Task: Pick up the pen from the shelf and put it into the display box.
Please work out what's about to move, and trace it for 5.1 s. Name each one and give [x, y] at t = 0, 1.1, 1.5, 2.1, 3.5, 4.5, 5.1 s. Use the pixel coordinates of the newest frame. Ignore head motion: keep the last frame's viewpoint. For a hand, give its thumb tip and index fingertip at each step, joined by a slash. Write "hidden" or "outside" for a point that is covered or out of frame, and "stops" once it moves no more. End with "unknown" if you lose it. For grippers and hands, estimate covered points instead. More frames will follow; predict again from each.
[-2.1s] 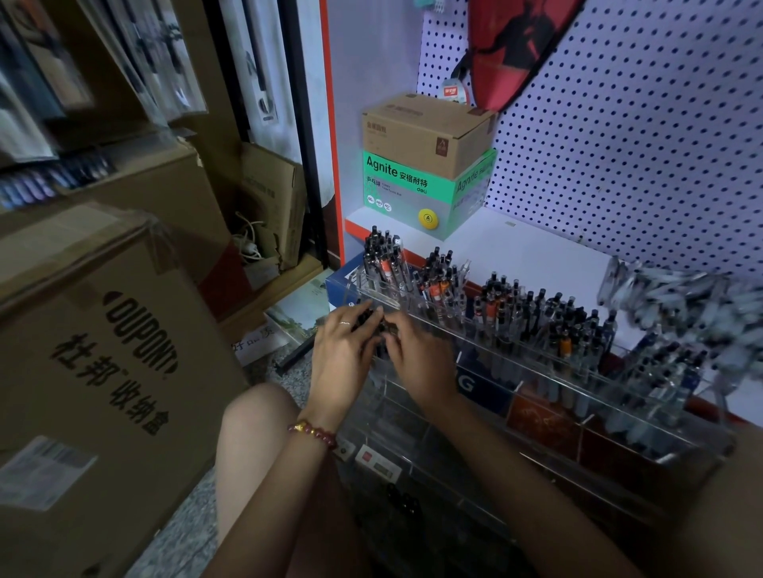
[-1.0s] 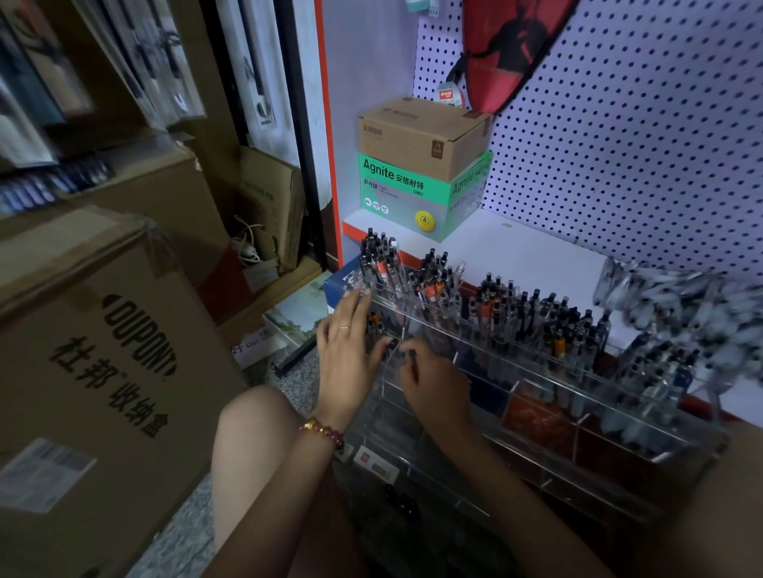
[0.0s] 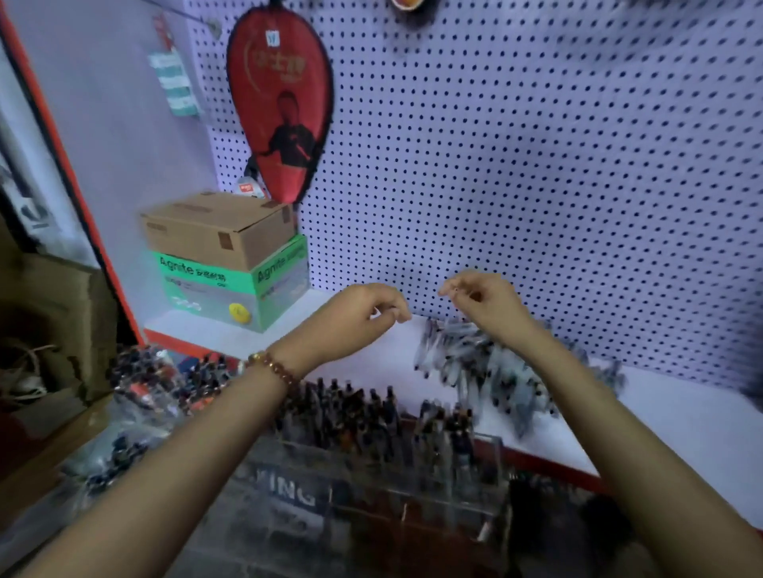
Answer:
clear pen with black clicker: hidden [408, 302] [385, 283] [394, 270] [180, 455] hidden hidden
clear white pen: hidden hidden [459, 329] [438, 290] [190, 456] [187, 493] [186, 491]
left hand: [391, 310]/[405, 320] [397, 276]/[420, 287] [384, 292]/[398, 287] [363, 285]/[396, 279] [164, 471]/[177, 461] [194, 489]/[186, 466] [192, 487]/[187, 457]
right hand: [448, 289]/[434, 294] [410, 307]/[399, 300] [471, 326]/[458, 315] [441, 287]/[430, 283] [162, 438]/[186, 440] [212, 497]/[211, 504] [212, 495]/[211, 502]

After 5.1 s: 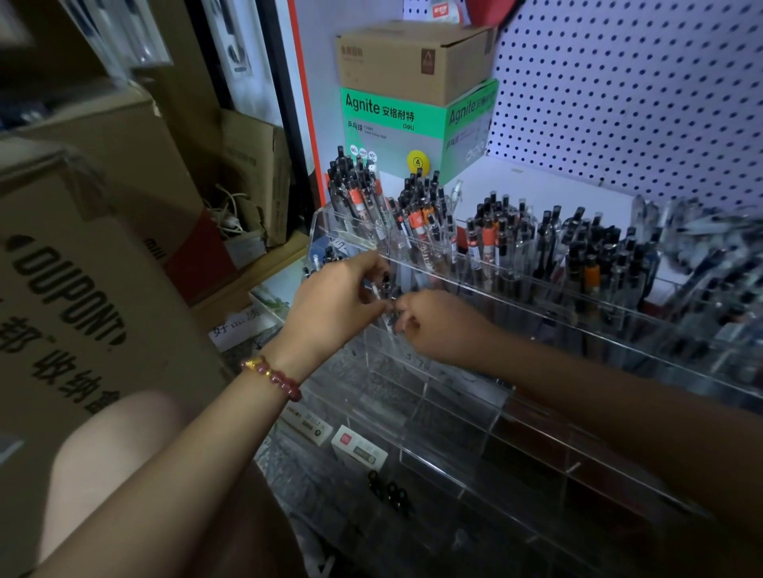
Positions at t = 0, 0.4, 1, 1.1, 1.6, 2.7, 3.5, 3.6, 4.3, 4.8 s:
clear pen with black clicker: hidden hidden hidden hidden hidden [707, 227] [696, 131] [671, 115] [636, 104] [627, 98]
clear pen with black clicker: hidden hidden hidden hidden hidden hidden hidden hidden [647, 217] [657, 176]
left hand: [390, 302]/[387, 274] [388, 303]/[389, 285] [385, 295]/[389, 283] [382, 290]/[383, 289] [386, 282]/[376, 270] [694, 153]/[690, 168] [699, 85]/[741, 100] [671, 106]/[702, 115] [633, 115]/[671, 117] [619, 106]/[660, 110]
right hand: [405, 315]/[398, 324] [410, 320]/[394, 324] [400, 308]/[381, 295] [409, 307]/[388, 287] [421, 301]/[405, 304] [714, 230]/[695, 208] [713, 140]/[711, 120] [693, 141]/[687, 122] [616, 237]/[628, 230] [685, 178]/[687, 171]

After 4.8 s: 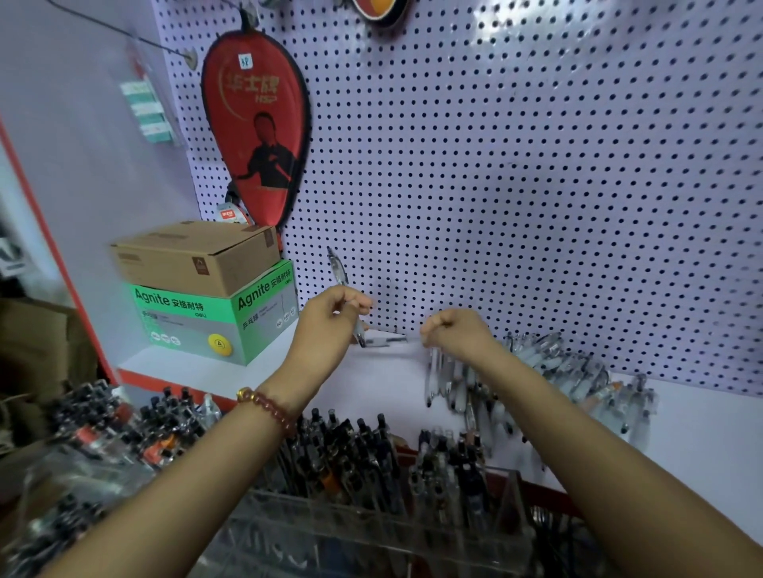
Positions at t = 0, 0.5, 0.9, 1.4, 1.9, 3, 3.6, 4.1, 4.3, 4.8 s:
clear pen with black clicker: [347, 297] [274, 264] [169, 369] [178, 476] [131, 573] [131, 567] [133, 564] [140, 563] [142, 560] [138, 565]
clear pen with black clicker: [403, 341] [286, 266] [186, 371] [194, 478] [144, 569] [154, 563] [153, 571] [158, 565] stops
left hand: [347, 301]/[370, 305] [311, 265]/[316, 296] [189, 422]/[198, 422] [119, 556]/[135, 529] [124, 573]/[142, 520] [117, 518]/[135, 519] [143, 568]/[132, 514] [124, 553]/[127, 510] [141, 552]/[130, 518] [139, 543]/[121, 505]
right hand: [424, 338]/[419, 337] [298, 308]/[309, 314] [164, 374]/[185, 381] [158, 456]/[204, 470] [122, 561]/[151, 574] outside/[155, 537] [154, 577]/[154, 560] [166, 572]/[156, 544] [165, 574]/[160, 543] outside/[161, 549]

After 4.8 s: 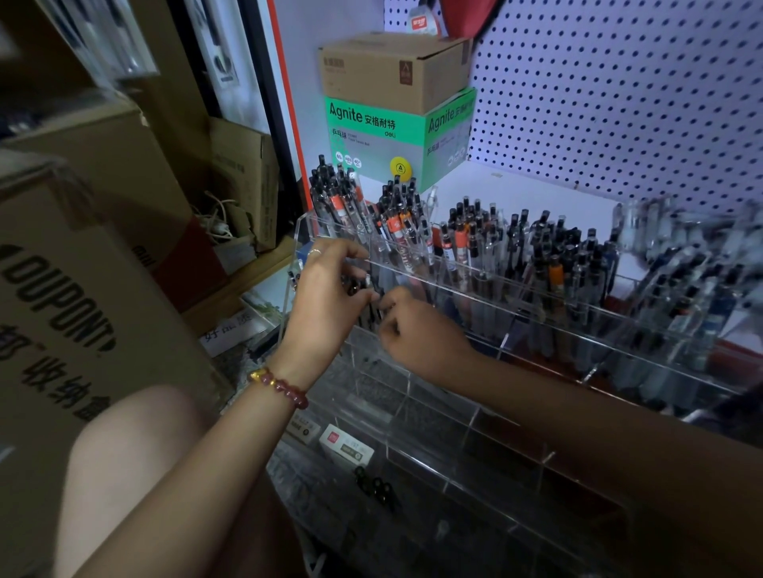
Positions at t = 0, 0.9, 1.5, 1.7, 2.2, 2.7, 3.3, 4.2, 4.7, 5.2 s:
white translucent pen: hidden hidden hidden hidden [622, 238] [613, 124] [595, 133] [590, 135] [656, 55] [558, 49]
clear pen with black clip: hidden hidden hidden hidden hidden hidden hidden [579, 230] [678, 70] [575, 63]
left hand: [370, 293]/[367, 258] [375, 281]/[351, 245] [646, 127]/[657, 126] [637, 140]/[656, 139] [603, 160]/[611, 165] [605, 109]/[618, 108] [593, 136]/[613, 126] [588, 135]/[608, 129] [647, 62]/[659, 78] [552, 89]/[538, 90]
right hand: [381, 321]/[378, 304] [393, 289]/[380, 284] [718, 123]/[700, 140] [676, 207]/[647, 202] [632, 227]/[606, 224] [617, 160]/[619, 140] [592, 236]/[628, 230] [593, 238]/[615, 249] [642, 100]/[649, 124] [531, 136]/[535, 140]

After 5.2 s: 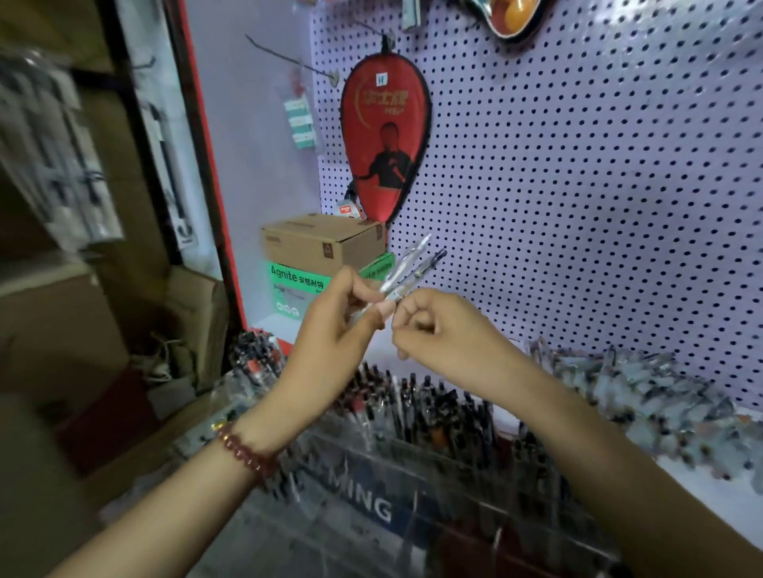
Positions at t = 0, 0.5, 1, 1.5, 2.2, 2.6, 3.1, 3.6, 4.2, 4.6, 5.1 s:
white translucent pen: [393, 275] [304, 387] [288, 460] [275, 462] [278, 472] [279, 467] hidden hidden hidden hidden hidden
clear pen with black clip: [409, 282] [318, 392] [299, 460] [289, 467] hidden hidden hidden hidden hidden hidden hidden
pair of clear pens: hidden hidden hidden hidden hidden hidden hidden hidden hidden [638, 380] [686, 322]
left hand: [396, 299]/[383, 302] [312, 418]/[290, 405] [247, 449]/[247, 429] [268, 480]/[267, 442] [279, 471]/[271, 445] [279, 485]/[268, 445] [331, 379]/[331, 366] [542, 313]/[541, 321] [549, 332]/[557, 342] [557, 335]/[566, 347] [553, 338]/[568, 346]
right hand: [389, 329]/[392, 332] [304, 360]/[304, 381] [283, 435]/[296, 449] [268, 472]/[293, 470] [272, 488]/[288, 483] [284, 480]/[291, 472] [350, 356]/[358, 371] [637, 343]/[625, 350] [631, 391]/[615, 363] [628, 391]/[617, 373] [686, 347]/[683, 338]

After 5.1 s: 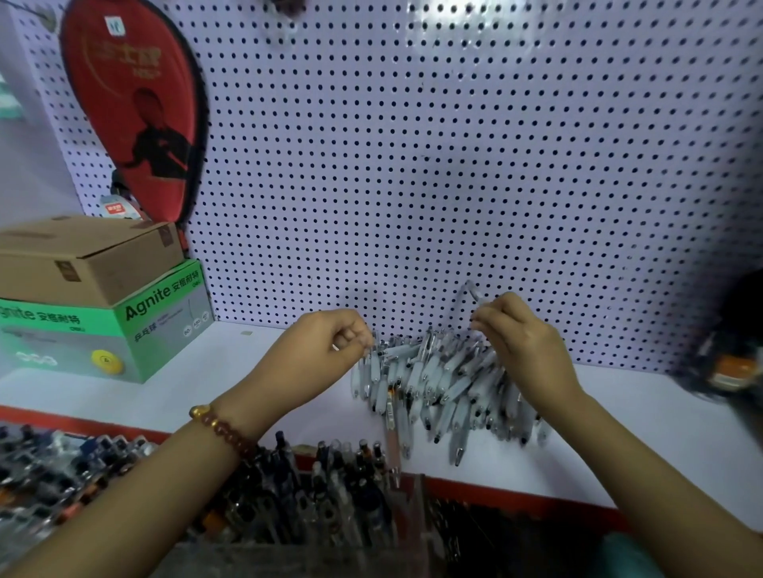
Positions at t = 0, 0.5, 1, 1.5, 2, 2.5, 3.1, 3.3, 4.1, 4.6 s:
pair of clear pens: [476, 300] [372, 251] [40, 414] outside outside outside outside outside outside hidden
left hand: [361, 341]/[373, 349] [349, 245]/[393, 278] [55, 355]/[98, 348] outside outside outside outside outside outside outside
right hand: [478, 324]/[476, 316] [391, 300]/[398, 269] [109, 496]/[53, 478] outside outside outside outside outside outside [33, 547]/[36, 559]

